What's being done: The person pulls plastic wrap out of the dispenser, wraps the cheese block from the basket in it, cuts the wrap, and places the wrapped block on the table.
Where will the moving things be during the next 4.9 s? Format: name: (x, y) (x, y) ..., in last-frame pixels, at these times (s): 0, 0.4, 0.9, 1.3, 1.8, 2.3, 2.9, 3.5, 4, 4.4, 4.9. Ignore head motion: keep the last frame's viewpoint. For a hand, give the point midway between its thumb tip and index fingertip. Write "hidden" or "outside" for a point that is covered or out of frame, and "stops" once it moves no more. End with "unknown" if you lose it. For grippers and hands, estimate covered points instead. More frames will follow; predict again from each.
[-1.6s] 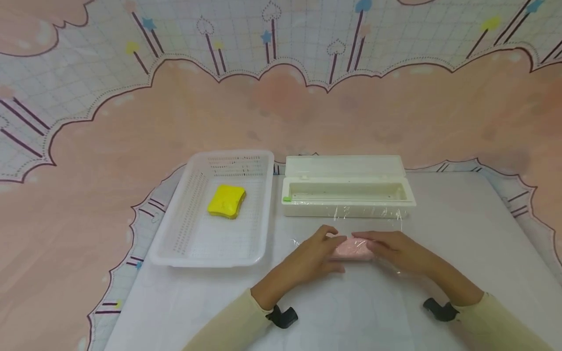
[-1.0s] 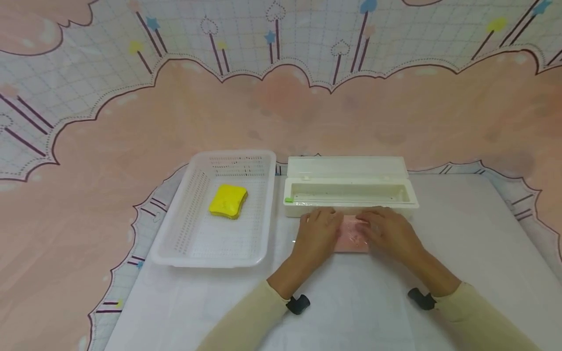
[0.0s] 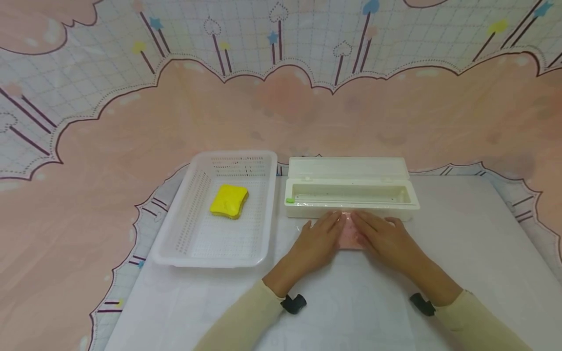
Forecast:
green cutter slider: (290, 201) (290, 201) (290, 201) (289, 201) (290, 200) (292, 199) (317, 199) (355, 200) (385, 201) (405, 200) (411, 201)
left hand: (335, 229) (310, 218) (285, 204) stops
right hand: (349, 227) (344, 222) (300, 197) (286, 198) (286, 202) (291, 201) (315, 202) (351, 199) (388, 197) (408, 202) (405, 203)

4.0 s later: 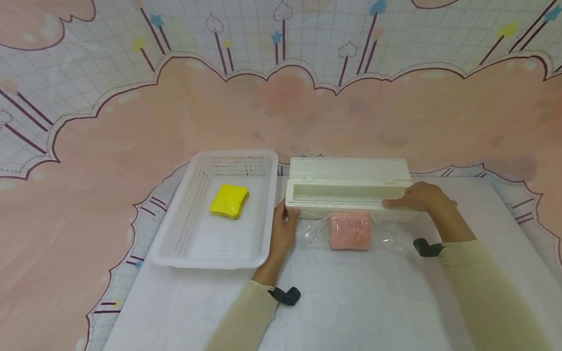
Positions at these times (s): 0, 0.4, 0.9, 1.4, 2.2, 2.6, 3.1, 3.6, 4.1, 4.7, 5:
pink cheese block: (350, 231) (350, 231) (350, 231) (350, 231) (350, 231) (350, 234) (350, 261) (351, 268) (354, 270) (352, 270) (346, 269)
green cutter slider: (386, 204) (406, 204) (413, 204) stops
clear plastic wrap sheet: (350, 232) (350, 232) (350, 232) (350, 232) (351, 232) (352, 234) (353, 260) (353, 267) (349, 272) (352, 275) (347, 272)
left hand: (288, 202) (288, 202) (288, 202) (285, 207) (301, 224) (304, 229) (301, 258) (311, 245) (331, 254) (328, 273) (323, 274)
right hand: (390, 200) (410, 206) (406, 206) (402, 206) (385, 231) (388, 233) (390, 259) (380, 234) (345, 251) (346, 242) (353, 256)

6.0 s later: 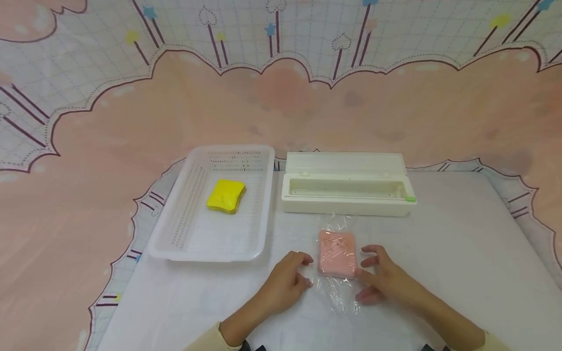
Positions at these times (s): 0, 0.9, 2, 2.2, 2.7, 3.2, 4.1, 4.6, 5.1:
pink cheese block: (337, 253) (337, 253) (337, 255) (338, 254) (337, 254) (337, 253) (337, 257) (336, 260) (338, 265)
left hand: (306, 271) (320, 275) (325, 262) (326, 256) (329, 261) (327, 263) (334, 262) (329, 258) (331, 259)
right hand: (351, 261) (342, 295) (340, 262) (339, 263) (341, 265) (345, 264) (349, 259) stops

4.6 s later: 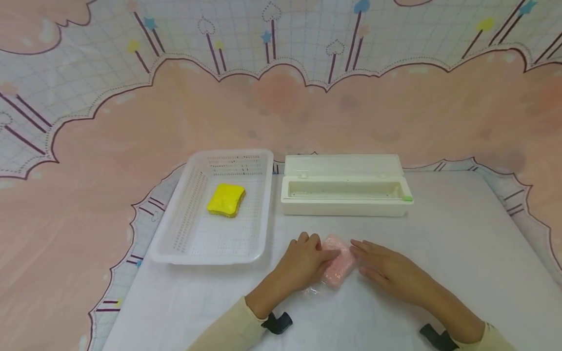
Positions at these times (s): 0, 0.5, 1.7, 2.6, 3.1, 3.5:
left hand: (328, 258) (330, 259) (323, 271) stops
right hand: (348, 259) (347, 258) (348, 283) (341, 278) stops

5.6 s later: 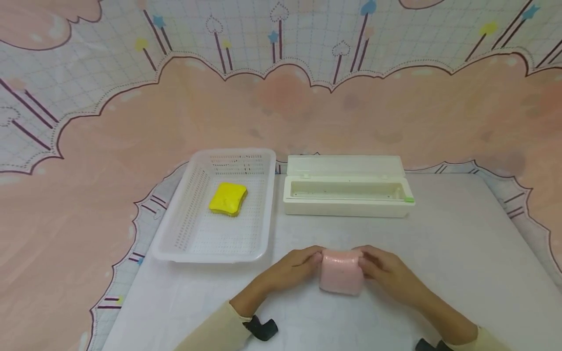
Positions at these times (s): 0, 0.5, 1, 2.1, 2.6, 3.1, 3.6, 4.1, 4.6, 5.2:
pink cheese block: (342, 271) (343, 273) (371, 261) (443, 232) (442, 232) (442, 233) (442, 233) (434, 231) stops
clear plastic wrap sheet: (342, 271) (343, 273) (371, 261) (443, 232) (442, 232) (442, 233) (442, 233) (434, 231) stops
left hand: (324, 261) (331, 262) (347, 247) (423, 240) (421, 244) (421, 245) (415, 247) (362, 225) (304, 183) (308, 194)
right hand: (344, 261) (346, 261) (374, 244) (456, 225) (452, 226) (452, 227) (458, 226) (434, 202) (385, 186) (374, 193)

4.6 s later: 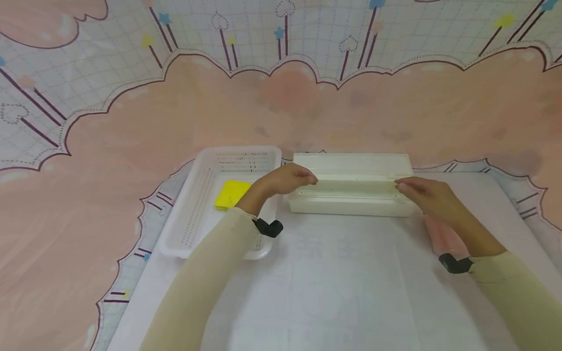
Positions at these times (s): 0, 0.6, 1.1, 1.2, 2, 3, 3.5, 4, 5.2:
left hand: (310, 182) (314, 193) (307, 197) (307, 196) (308, 193) (306, 192) (305, 192) (306, 201) (307, 207)
right hand: (393, 186) (381, 192) (379, 200) (380, 201) (381, 194) (387, 193) (392, 189) (401, 202) (415, 211)

